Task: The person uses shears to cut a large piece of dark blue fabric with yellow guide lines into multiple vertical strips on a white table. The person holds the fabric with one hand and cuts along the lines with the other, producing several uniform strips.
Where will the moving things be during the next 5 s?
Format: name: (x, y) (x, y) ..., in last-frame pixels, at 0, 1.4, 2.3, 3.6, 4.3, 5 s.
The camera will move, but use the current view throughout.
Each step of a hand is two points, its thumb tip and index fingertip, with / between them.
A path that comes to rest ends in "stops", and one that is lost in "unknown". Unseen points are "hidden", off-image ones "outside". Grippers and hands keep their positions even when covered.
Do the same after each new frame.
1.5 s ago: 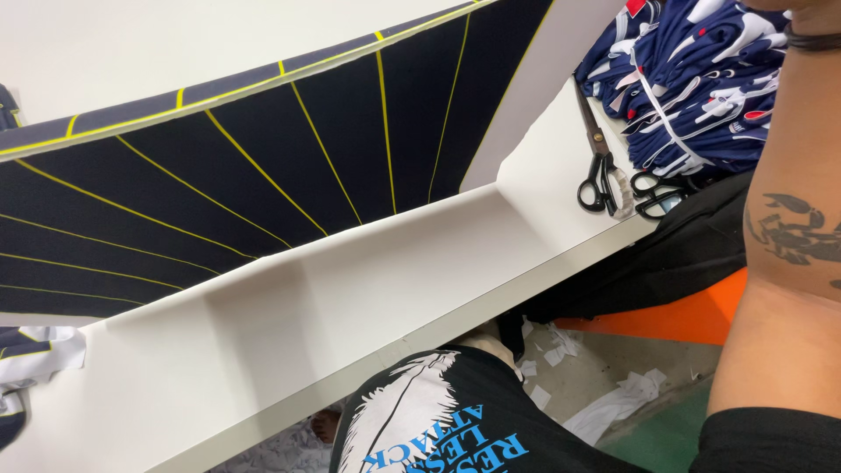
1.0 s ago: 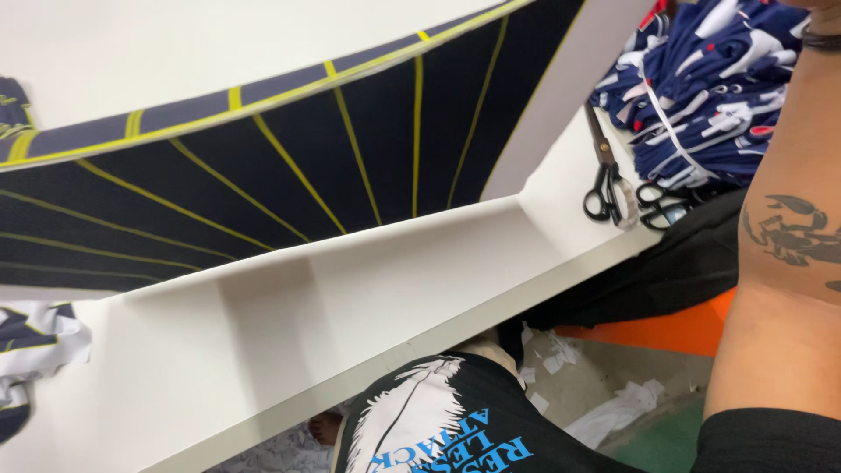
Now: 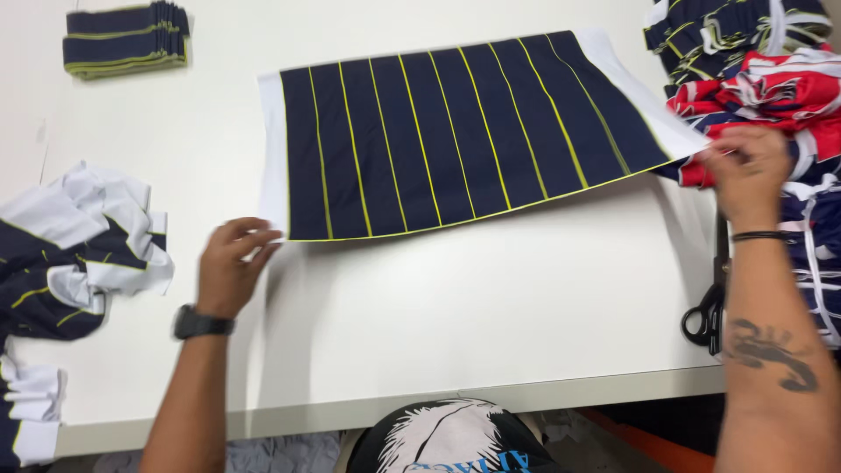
navy fabric panel with yellow lines: (447, 138) (439, 177) stops
large black-handled shears: (719, 279) (684, 208) (603, 304) (341, 351) (339, 346) (329, 334)
left hand: (273, 242)/(273, 231) (320, 315)/(316, 288) (332, 325)/(321, 292) (342, 324)/(337, 299) stops
right hand: (707, 159)/(716, 154) (678, 227)/(692, 220) (678, 320)/(663, 302) (382, 401)/(394, 416) (376, 385)/(393, 410) (367, 373)/(386, 397)

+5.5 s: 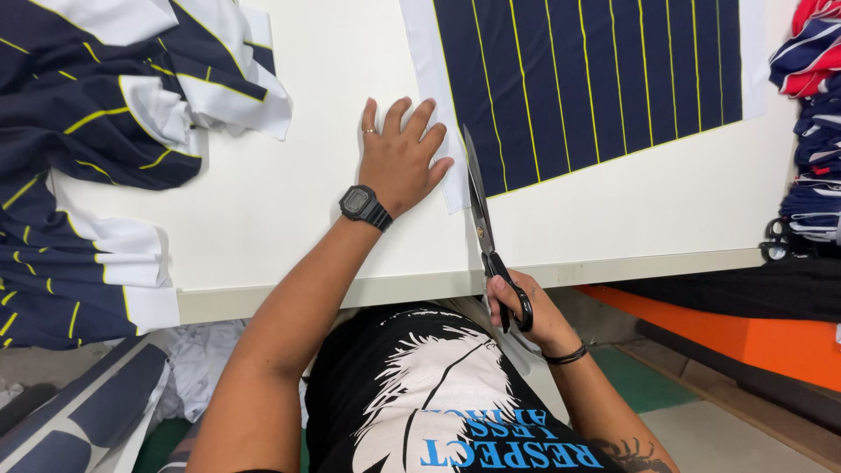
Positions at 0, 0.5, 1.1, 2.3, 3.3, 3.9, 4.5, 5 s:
large black-handled shears: (489, 250) (488, 243) (483, 204) (472, 168) (465, 138) (459, 110) (456, 87) (453, 69)
left hand: (446, 166)/(439, 136) (448, 163)/(437, 127) (448, 163)/(436, 126) (447, 162)/(433, 124) (432, 94)/(421, 63) (431, 93)/(418, 62) (424, 13)/outside (424, 19)/outside
right hand: (494, 279)/(492, 301) (485, 270)/(494, 292) (495, 234)/(489, 260) (474, 196)/(478, 228) (470, 164)/(472, 199) (464, 128)/(465, 165) (464, 106)/(462, 146) (449, 87)/(460, 123)

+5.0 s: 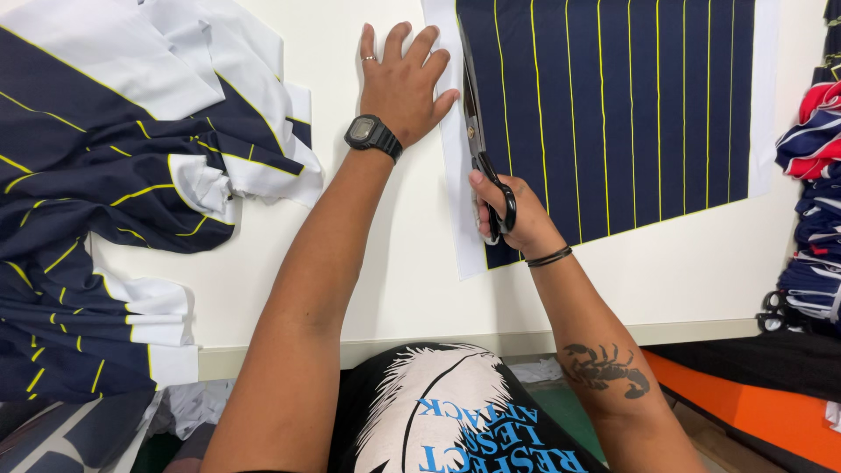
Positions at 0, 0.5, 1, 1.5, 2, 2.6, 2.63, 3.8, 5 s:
large black-handled shears: (478, 151) (478, 121) (475, 112) (532, 307) (554, 408) (521, 355) (518, 353) (512, 345) (512, 312)
white fabric strip: hidden hidden (454, 151) (444, 231) outside hidden hidden hidden hidden
left hand: (451, 93)/(441, 59) (452, 94)/(442, 57) (452, 88)/(441, 52) (449, 242)/(422, 195) outside (474, 280)/(471, 267) (474, 279)/(471, 266) stops
right hand: (474, 170)/(481, 201) (481, 133)/(477, 175) (464, 132)/(478, 164) (537, 362)/(516, 351) (556, 452)/(531, 440) (532, 394)/(515, 399) (530, 392)/(513, 398) (511, 379)/(511, 393) (516, 344)/(511, 361)

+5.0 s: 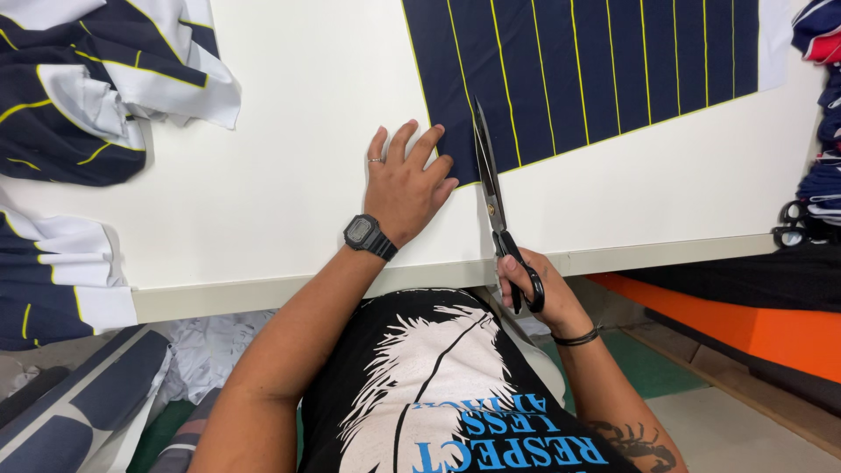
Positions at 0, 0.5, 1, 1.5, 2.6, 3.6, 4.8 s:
large black-handled shears: (498, 223) (495, 203) (491, 177) (488, 172) (480, 154) (478, 133) (472, 195)
left hand: (451, 184)/(445, 168) (451, 182)/(444, 166) (450, 183)/(445, 168) (451, 182)/(444, 166) (443, 106)/(430, 73) (440, 132)/(424, 112) (280, 377)/(297, 365)
right hand: (503, 254)/(502, 278) (495, 233)/(498, 258) (499, 206)/(494, 235) (489, 204)/(492, 230) (487, 183)/(487, 213) (488, 154)/(482, 188) (481, 204)/(480, 239)

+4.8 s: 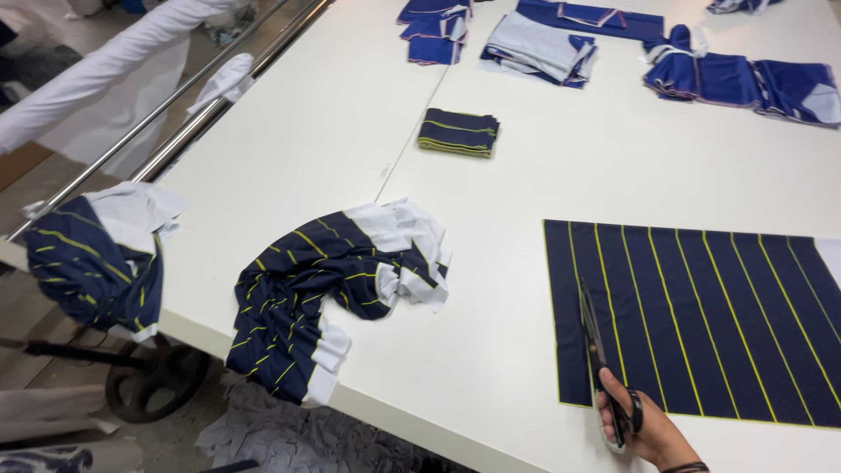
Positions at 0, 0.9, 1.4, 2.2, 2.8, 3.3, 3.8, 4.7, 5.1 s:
large black-handled shears: (597, 361) (595, 367) (608, 340) (607, 311) (606, 310) (604, 291) (602, 293) (601, 273) (598, 266)
left hand: (423, 445)/(432, 447) (563, 316)/(558, 298) (569, 297)/(562, 262) (574, 290)/(565, 256) (576, 290)/(568, 255) (576, 290)/(567, 255) (577, 277)/(568, 247) (574, 247)/(568, 222) (575, 248)/(569, 222)
right hand: (604, 369)/(601, 402) (606, 382)/(598, 418) (614, 352)/(606, 385) (611, 324)/(607, 354) (606, 321)/(608, 351) (609, 297)/(604, 326) (605, 298)/(604, 328) (598, 280)/(599, 310) (600, 270)/(597, 299)

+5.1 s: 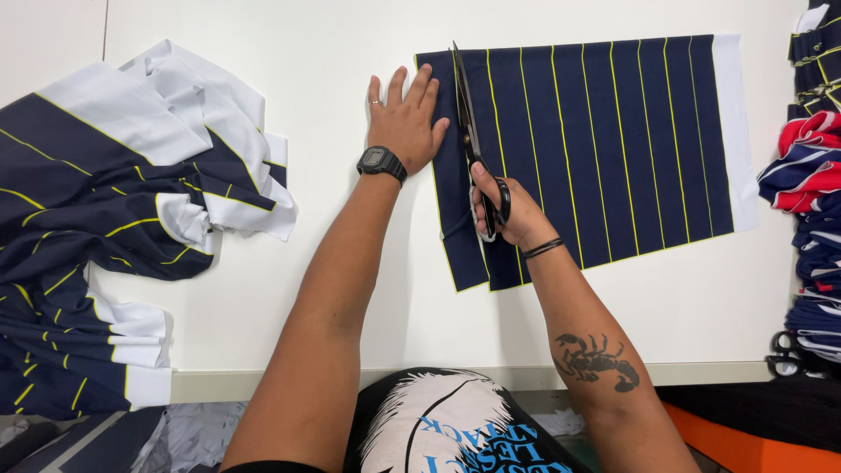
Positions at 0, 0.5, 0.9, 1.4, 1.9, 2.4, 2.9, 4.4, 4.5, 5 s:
large black-handled shears: (473, 154) (470, 144) (562, 310) (561, 377) (528, 378) (529, 364) (527, 366) (526, 338) (523, 337) (522, 322)
narrow navy fabric strip: hidden (451, 180) (445, 186) (461, 199) (439, 206) stops
left hand: (443, 122)/(431, 81) (440, 121)/(429, 81) (463, 264)/(466, 235) (472, 319)/(475, 281) (471, 315)/(478, 287) unknown
right hand: (475, 161)/(476, 199) (463, 154)/(472, 188) (562, 360)/(547, 359) (560, 416)/(547, 421) (531, 414)/(527, 428) (535, 400)/(530, 417) (527, 398)/(533, 419) (531, 369)/(530, 390) (526, 368)/(528, 390) (529, 350)/(524, 371)

